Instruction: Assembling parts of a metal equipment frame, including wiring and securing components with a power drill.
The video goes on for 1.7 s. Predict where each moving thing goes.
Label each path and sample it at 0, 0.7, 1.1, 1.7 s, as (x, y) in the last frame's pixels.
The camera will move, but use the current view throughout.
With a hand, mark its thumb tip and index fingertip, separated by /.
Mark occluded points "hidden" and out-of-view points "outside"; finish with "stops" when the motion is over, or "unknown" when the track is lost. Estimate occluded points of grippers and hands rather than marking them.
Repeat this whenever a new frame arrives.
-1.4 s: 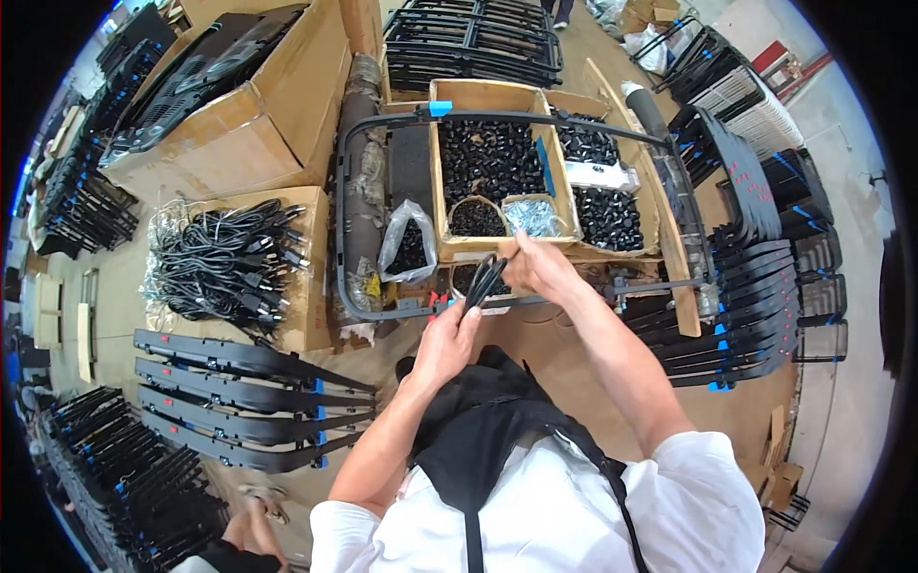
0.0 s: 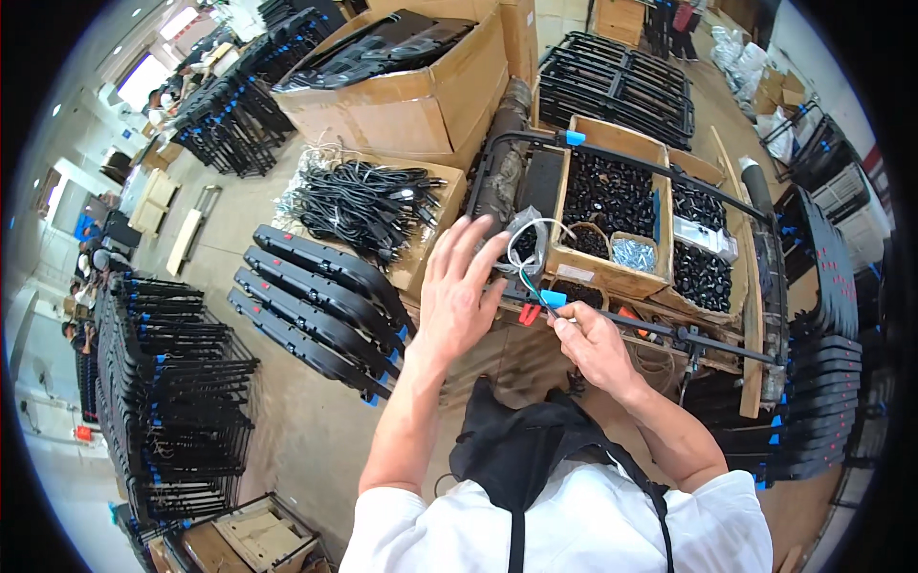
black cable with white wire end: (545, 304) (521, 306) (505, 319) (506, 338)
left hand: (498, 281)/(499, 244) (504, 293)/(518, 296) (507, 321)/(515, 314) (503, 341)/(489, 349)
right hand: (557, 325)/(552, 328) (536, 334)/(543, 327) (513, 331)/(514, 325) (516, 336)/(521, 337)

